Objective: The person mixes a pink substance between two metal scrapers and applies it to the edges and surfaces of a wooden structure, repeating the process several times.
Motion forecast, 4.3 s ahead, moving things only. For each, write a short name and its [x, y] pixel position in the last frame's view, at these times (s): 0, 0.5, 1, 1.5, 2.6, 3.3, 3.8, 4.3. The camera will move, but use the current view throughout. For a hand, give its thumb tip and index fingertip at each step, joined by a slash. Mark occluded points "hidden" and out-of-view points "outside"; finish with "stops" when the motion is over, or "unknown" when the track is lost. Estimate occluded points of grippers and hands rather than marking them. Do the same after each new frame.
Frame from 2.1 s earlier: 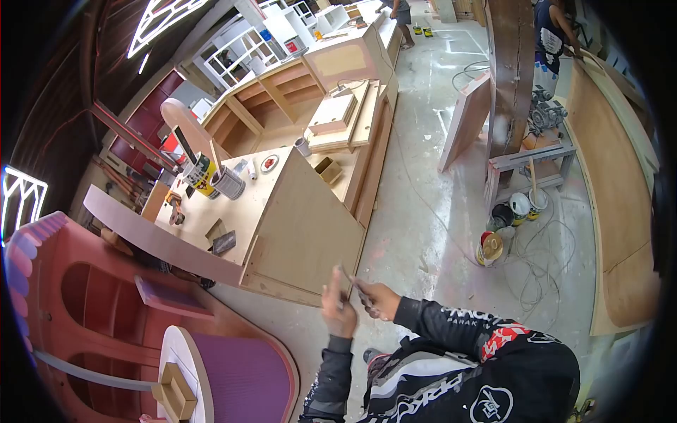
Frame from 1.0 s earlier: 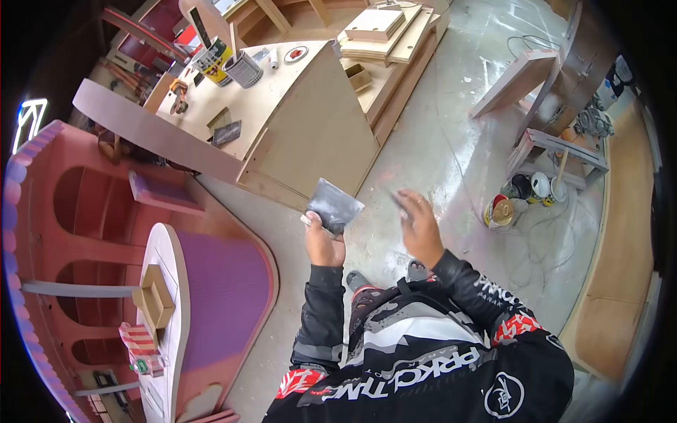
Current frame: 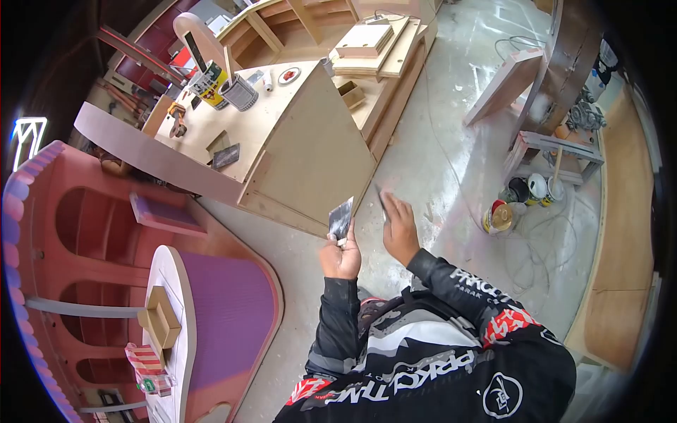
metal scraper: [341, 220] [342, 222] [357, 246] [336, 242] [337, 244] [385, 242] [341, 232] [353, 244]
metal scraper: [382, 203] [364, 230] [387, 220] [348, 256] [391, 208] [382, 209] [382, 245] [393, 206]
left hand: [329, 233]/[334, 221] [330, 227]/[338, 219] [330, 234]/[342, 240] [319, 234]/[330, 241] [314, 247]/[325, 244] [371, 258]/[374, 235] [360, 243]/[355, 218] [354, 248]/[350, 225]
right hand: [384, 231]/[375, 204] [389, 244]/[368, 229] [395, 237]/[377, 220] [381, 259]/[360, 246] [395, 205]/[392, 199] [385, 223]/[390, 237] [384, 232]/[388, 252] [398, 202]/[396, 213]

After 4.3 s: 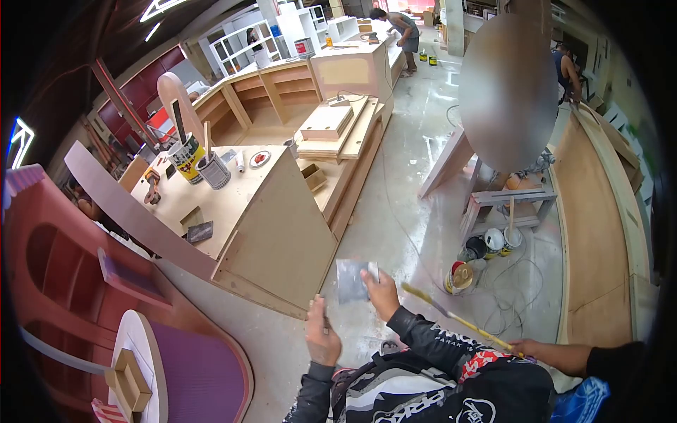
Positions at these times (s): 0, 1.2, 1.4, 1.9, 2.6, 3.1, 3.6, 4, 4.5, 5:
metal scraper: [324, 315] [256, 309] [262, 318] [234, 337] [227, 349] [224, 412] outside outside outside [228, 418]
metal scraper: [357, 280] [296, 319] [267, 295] [245, 313] [254, 376] outside outside outside outside outside
left hand: [325, 319]/[319, 298] [265, 316]/[257, 295] [255, 323]/[250, 305] [232, 341]/[232, 328] [228, 356]/[226, 343] [224, 415]/[221, 403] outside/[214, 421] outside outside [219, 416]/[223, 416]
right hand: [360, 276]/[360, 285] [296, 308]/[305, 324] [273, 304]/[278, 319] [247, 323]/[248, 337] [260, 373]/[261, 386] outside outside outside outside outside

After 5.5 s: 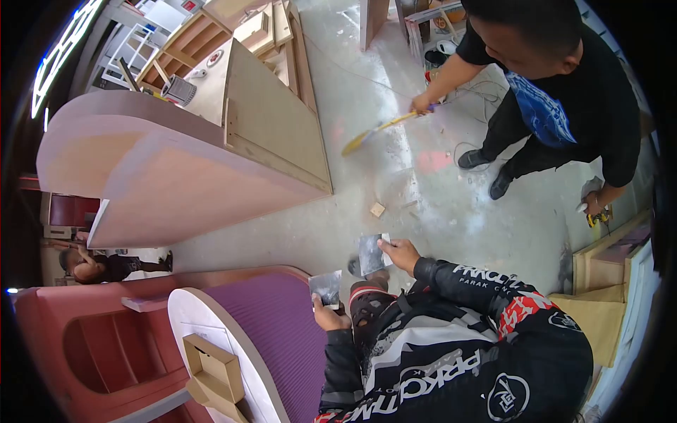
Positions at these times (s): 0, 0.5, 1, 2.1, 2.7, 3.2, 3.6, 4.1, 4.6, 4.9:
metal scraper: [326, 289] [259, 221] [257, 201] [295, 21] [296, 13] [288, 8] [291, 11] [267, 23] [281, 31] [286, 30]
metal scraper: [373, 254] [320, 216] [308, 186] [308, 36] [317, 25] [291, 3] [295, 9] [277, 18] [293, 20] [295, 21]
left hand: [313, 295]/[319, 292] [249, 229]/[256, 229] [243, 205]/[254, 201] [290, 30]/[291, 20] [295, 16]/[296, 12] [284, 10]/[287, 11] [283, 15]/[289, 16] [261, 26]/[261, 27] [275, 33]/[276, 35] [279, 32]/[279, 34]
right hand: [379, 243]/[383, 253] [323, 207]/[328, 218] [319, 177]/[317, 184] [309, 34]/[309, 36] [322, 19]/[323, 23] [296, 3]/[294, 3] [295, 6]/[294, 6] [293, 15]/[280, 16] [305, 16]/[291, 18] [307, 18]/[294, 19]

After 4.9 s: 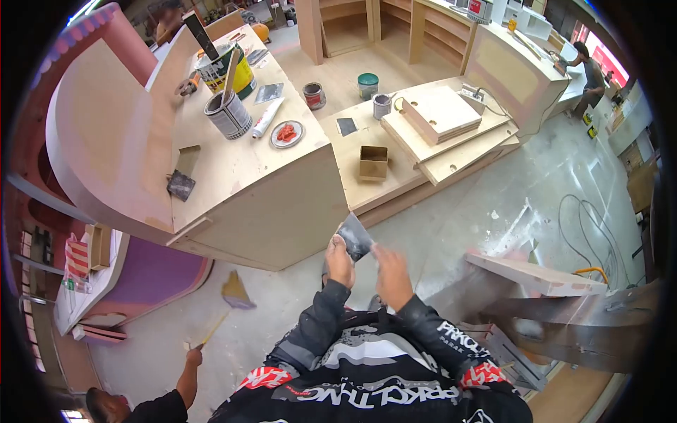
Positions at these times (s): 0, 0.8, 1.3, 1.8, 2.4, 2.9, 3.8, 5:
metal scraper: [353, 237] [355, 261] [377, 253] [369, 251] [364, 233] [357, 238] [370, 246] [356, 228]
metal scraper: [374, 247] [373, 263] [378, 293] [411, 252] [375, 270] [422, 259] [379, 289] [371, 274]
left hand: [338, 234]/[347, 226] [341, 244]/[348, 244] [376, 263]/[385, 244] [366, 262]/[372, 240] [362, 237]/[361, 218] [350, 245]/[350, 224] [373, 256]/[379, 237] [354, 227]/[353, 213]
right hand: [384, 267]/[379, 245] [386, 281]/[379, 267] [394, 278]/[392, 288] [418, 255]/[414, 260] [386, 273]/[385, 269] [426, 252]/[420, 252] [396, 271]/[388, 282] [391, 271]/[388, 266]

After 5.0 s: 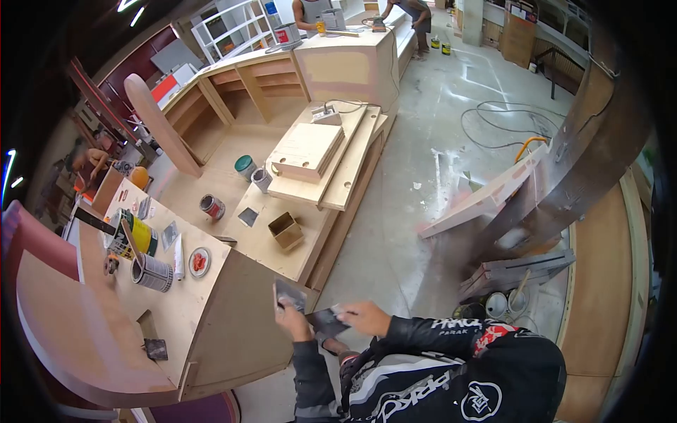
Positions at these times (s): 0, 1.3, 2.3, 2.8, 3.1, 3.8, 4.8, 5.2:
metal scraper: [290, 297] [332, 313] [300, 297] [303, 296] [309, 295] [295, 299] [367, 263] [339, 279]
metal scraper: [328, 321] [356, 262] [333, 293] [330, 290] [324, 298] [344, 291] [418, 250] [387, 264]
left hand: [286, 298]/[280, 288] [320, 300]/[328, 308] [289, 304]/[288, 298] [286, 304]/[285, 298] [295, 302]/[296, 294] [291, 304]/[281, 301] [361, 273]/[360, 254] [342, 281]/[337, 259]
right hand: [340, 308]/[337, 306] [357, 271]/[357, 259] [347, 306]/[337, 288] [343, 304]/[330, 291] [339, 310]/[328, 298] [350, 294]/[336, 280] [413, 255]/[410, 265] [398, 250]/[393, 256]

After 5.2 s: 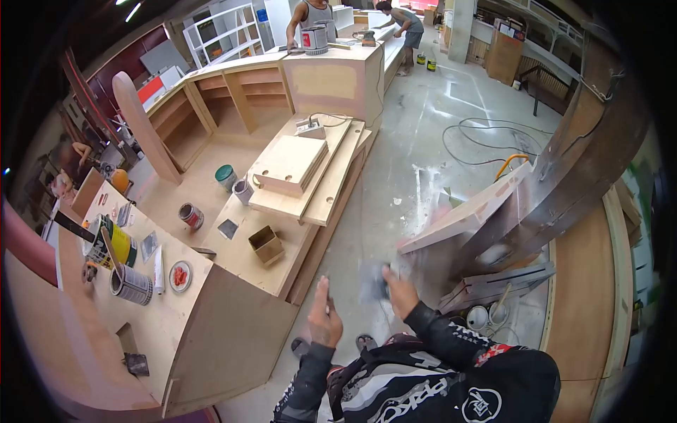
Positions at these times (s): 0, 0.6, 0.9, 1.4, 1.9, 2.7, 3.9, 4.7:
metal scraper: [327, 298] [303, 288] [293, 296] [320, 324] [286, 323] [194, 367] [140, 336] [117, 326]
metal scraper: [373, 282] [338, 331] [362, 306] [375, 273] [362, 317] [285, 344] [122, 260] [110, 258]
wooden stir stick: [111, 252] [111, 252] [111, 252] [111, 252] [111, 252] [111, 252] [106, 258] [98, 257]
left hand: [329, 301]/[325, 279] [301, 297]/[297, 283] [291, 302]/[296, 305] [306, 318]/[311, 313] [273, 314]/[281, 312] [177, 364]/[186, 362] [131, 350]/[134, 340] [113, 334]/[114, 327]
right hand: [385, 269]/[380, 274] [343, 312]/[341, 305] [361, 308]/[354, 296] [389, 260]/[379, 260] [365, 328]/[369, 317] [285, 342]/[290, 342] [101, 252]/[106, 247] [88, 248]/[94, 245]

